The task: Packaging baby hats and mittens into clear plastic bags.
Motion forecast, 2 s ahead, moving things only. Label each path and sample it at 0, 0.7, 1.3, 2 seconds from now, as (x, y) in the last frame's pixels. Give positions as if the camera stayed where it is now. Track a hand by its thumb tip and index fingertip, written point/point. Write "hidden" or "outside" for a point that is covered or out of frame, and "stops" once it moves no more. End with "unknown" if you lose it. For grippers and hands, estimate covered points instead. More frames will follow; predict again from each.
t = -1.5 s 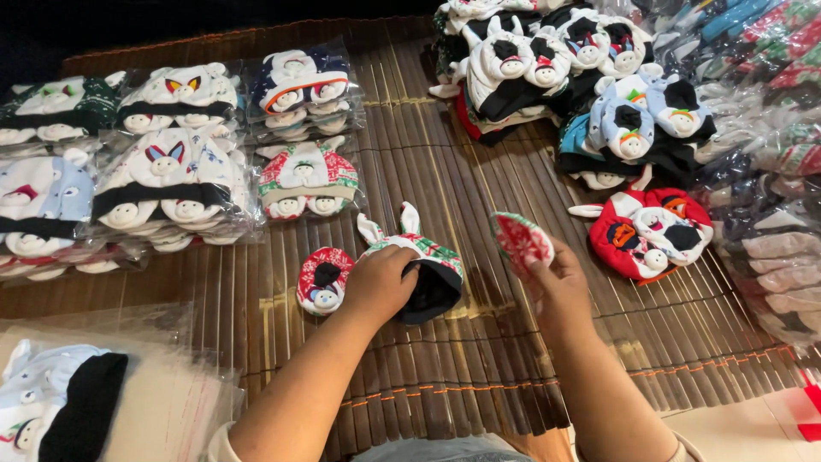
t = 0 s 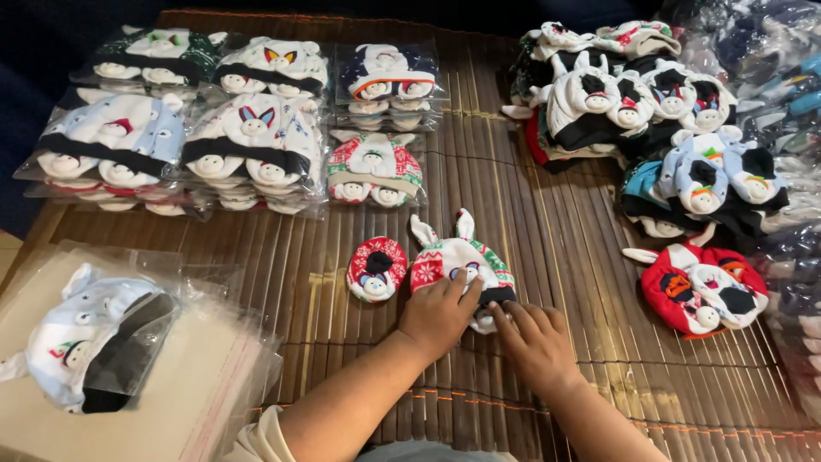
red and green patterned baby mitten: (377, 268) (386, 257) (532, 270) (449, 316)
left hand: (471, 301)/(477, 274) (465, 322)/(476, 288) (455, 304)/(452, 297) (443, 292)/(448, 277)
right hand: (499, 335)/(495, 303) (378, 281)/(368, 258) (536, 291)/(548, 269) (463, 334)/(452, 301)

